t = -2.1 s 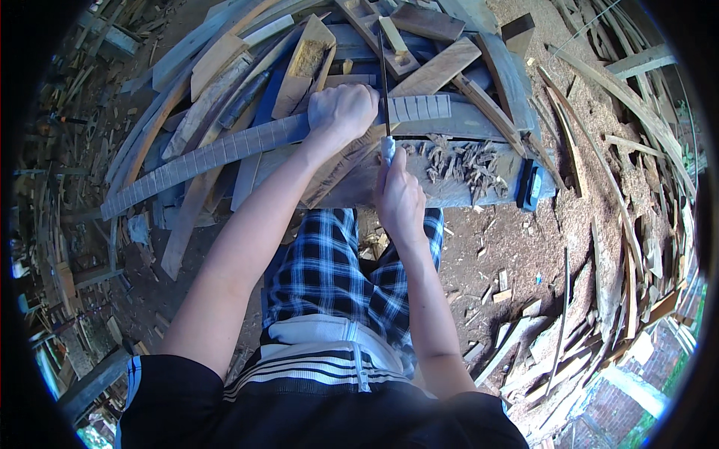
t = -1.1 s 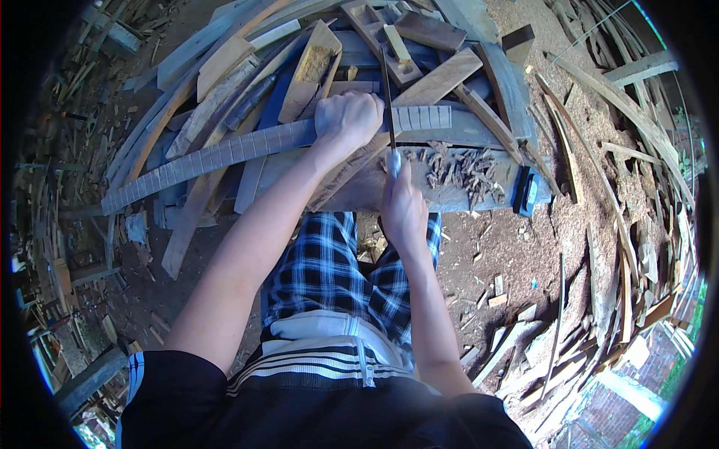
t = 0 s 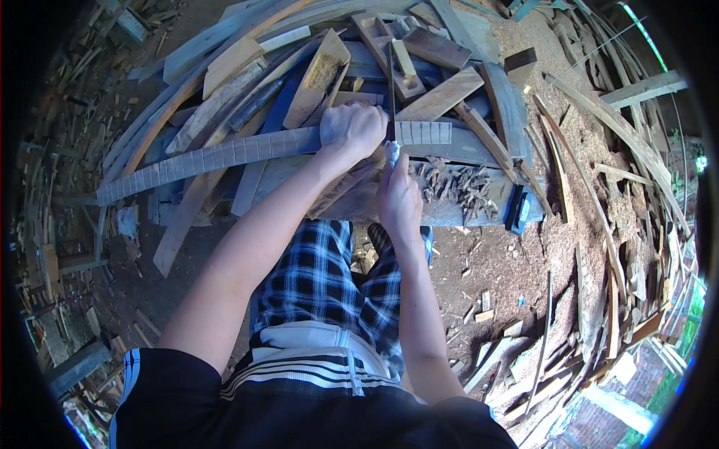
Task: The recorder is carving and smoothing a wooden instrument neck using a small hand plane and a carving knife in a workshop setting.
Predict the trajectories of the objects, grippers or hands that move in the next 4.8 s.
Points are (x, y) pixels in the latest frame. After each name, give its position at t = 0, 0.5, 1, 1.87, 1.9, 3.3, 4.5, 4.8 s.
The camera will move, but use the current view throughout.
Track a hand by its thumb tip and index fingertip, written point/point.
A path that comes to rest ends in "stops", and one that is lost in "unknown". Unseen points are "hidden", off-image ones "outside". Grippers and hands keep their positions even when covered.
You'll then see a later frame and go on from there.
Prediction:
long slotted wooden fretboard: (273, 145) (272, 148) (269, 143) (260, 149) (260, 149) (275, 142) (258, 148) (244, 157)
small saw blade with wrapped handle: (392, 118) (393, 121) (389, 133) (388, 149) (387, 155) (459, 133) (469, 80) (414, 61)
left hand: (379, 110)/(361, 130) (379, 112)/(362, 132) (375, 109)/(359, 127) (377, 111)/(359, 132) (377, 111)/(359, 132) (377, 106)/(356, 128) (381, 103)/(370, 116) (365, 119)/(365, 118)
right hand: (387, 172)/(397, 168) (387, 183)/(400, 175) (384, 187)/(396, 181) (382, 189)/(395, 180) (382, 195)/(395, 187) (422, 181)/(421, 179) (436, 127)/(436, 123) (419, 114)/(424, 115)

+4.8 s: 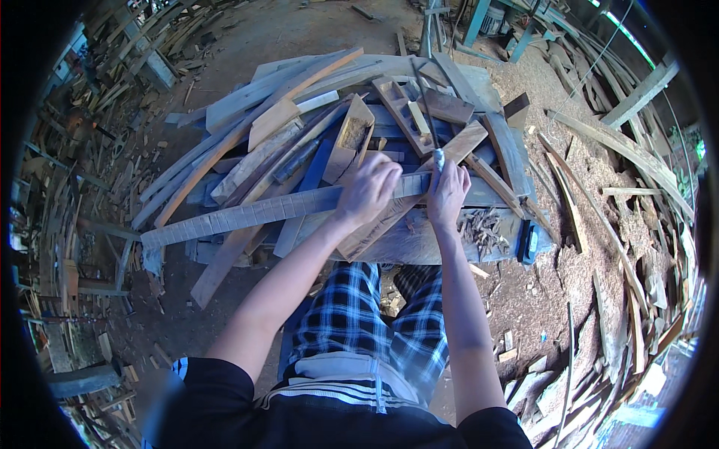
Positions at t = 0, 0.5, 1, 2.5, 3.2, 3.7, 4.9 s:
long slotted wooden fretboard: (290, 205) (281, 190) (303, 151) (290, 214) (311, 169) (298, 170) (316, 182)
small saw blade with wrapped handle: (430, 121) (424, 120) (431, 130) (431, 129) (453, 115) (404, 119) (431, 147)
hollow tapered wooden block: (351, 139) (351, 139) (347, 145) (348, 188) stops
left hand: (394, 175)/(394, 173) (288, 198)/(294, 167) (296, 165)/(300, 133) (303, 234)/(296, 208) (296, 185)/(301, 155) (285, 182)/(285, 156) (398, 143)/(393, 152)
right hand: (438, 168)/(441, 168) (438, 164)/(441, 166) (444, 178)/(450, 163) (444, 179)/(447, 166) (457, 164)/(463, 154) (417, 170)/(423, 160) (429, 194)/(434, 193)

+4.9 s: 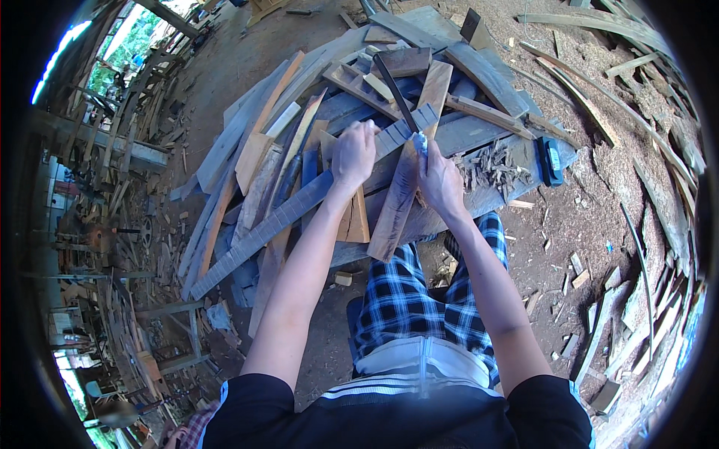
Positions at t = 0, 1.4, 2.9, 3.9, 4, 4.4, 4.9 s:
small saw blade with wrapped handle: (404, 109) (398, 151) (395, 152) (390, 123) (390, 135) (390, 135) (397, 157)
left hand: (370, 121)/(372, 131) (379, 129)/(370, 152) stops
right hand: (424, 156)/(430, 152) (427, 200)/(433, 196) (421, 202)/(425, 195) (415, 179)/(418, 170) (418, 189)/(421, 180) (418, 189)/(422, 180) (426, 204)/(429, 195)

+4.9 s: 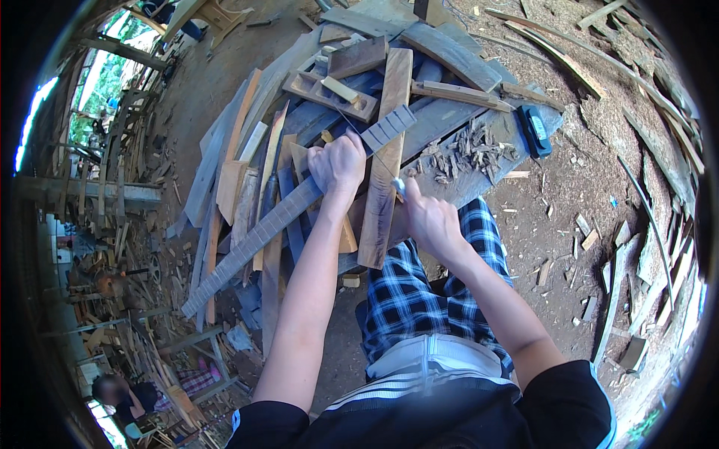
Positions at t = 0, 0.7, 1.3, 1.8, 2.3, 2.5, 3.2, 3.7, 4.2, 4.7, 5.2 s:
small saw blade with wrapped handle: (374, 156) (364, 139) (377, 157) (373, 137) (365, 127) (381, 161) (365, 128) (379, 150) (383, 157) (381, 146) (371, 132)
right hand: (413, 200)/(414, 190) (401, 187)/(405, 179) (412, 204)/(416, 193) (408, 190)/(413, 179) (402, 186)/(408, 171) (411, 207)/(417, 191) (401, 181)/(407, 172) (411, 199)/(417, 190) (414, 204)/(420, 191) (411, 194)/(417, 184) (405, 181)/(410, 172)

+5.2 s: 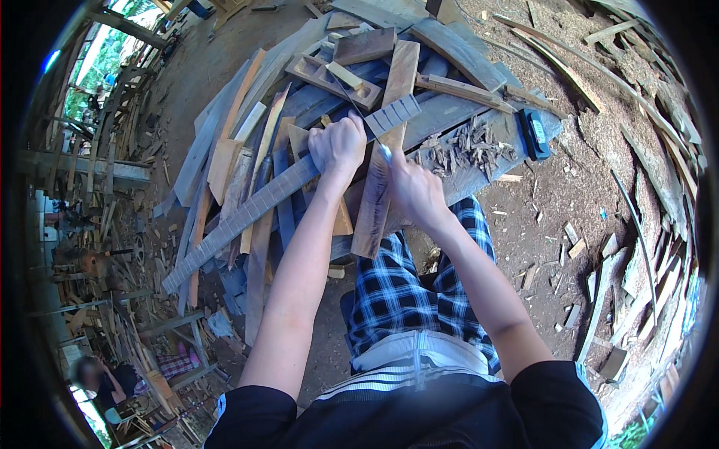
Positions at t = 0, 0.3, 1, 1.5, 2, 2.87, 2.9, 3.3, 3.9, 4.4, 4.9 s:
small saw blade with wrapped handle: (364, 123) (376, 151) (361, 122) (362, 121) (361, 131) (369, 140) (368, 142) (368, 139) (358, 112) (366, 128) (361, 116)
right hand: (395, 175)/(401, 166) (405, 196)/(410, 185) (392, 173)/(396, 165) (396, 174)/(401, 168) (399, 179)/(403, 173) (396, 176)/(402, 170) (399, 180)/(405, 174) (401, 180)/(407, 176) (391, 162)/(398, 157) (399, 171)/(408, 170) (392, 170)/(398, 163)

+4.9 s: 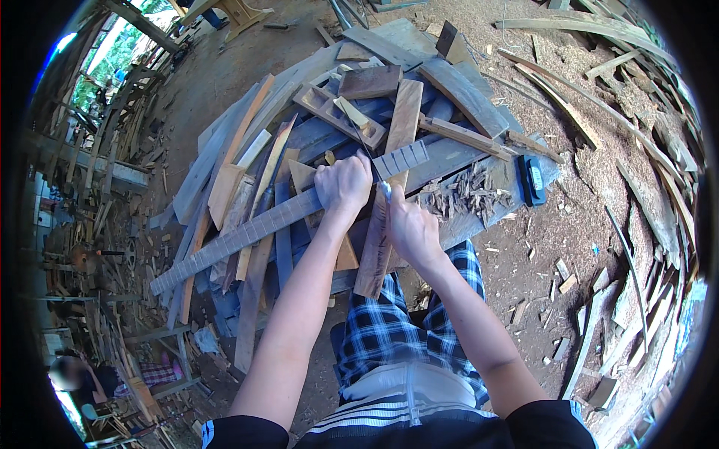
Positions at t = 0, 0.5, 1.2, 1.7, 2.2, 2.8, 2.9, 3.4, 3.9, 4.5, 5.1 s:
small saw blade with wrapped handle: (367, 154) (373, 175) (414, 171) (380, 187) (366, 169) (369, 168) (366, 145) (367, 150) (372, 175) (377, 160) (372, 169)
right hand: (394, 210)/(400, 204) (396, 223)/(403, 215) (423, 224)/(428, 221) (406, 235)/(413, 224) (398, 221)/(403, 214) (398, 218)/(403, 212) (395, 201)/(399, 197) (394, 204)/(399, 199) (401, 224)/(407, 219) (402, 212)/(408, 206) (401, 221)/(406, 215)

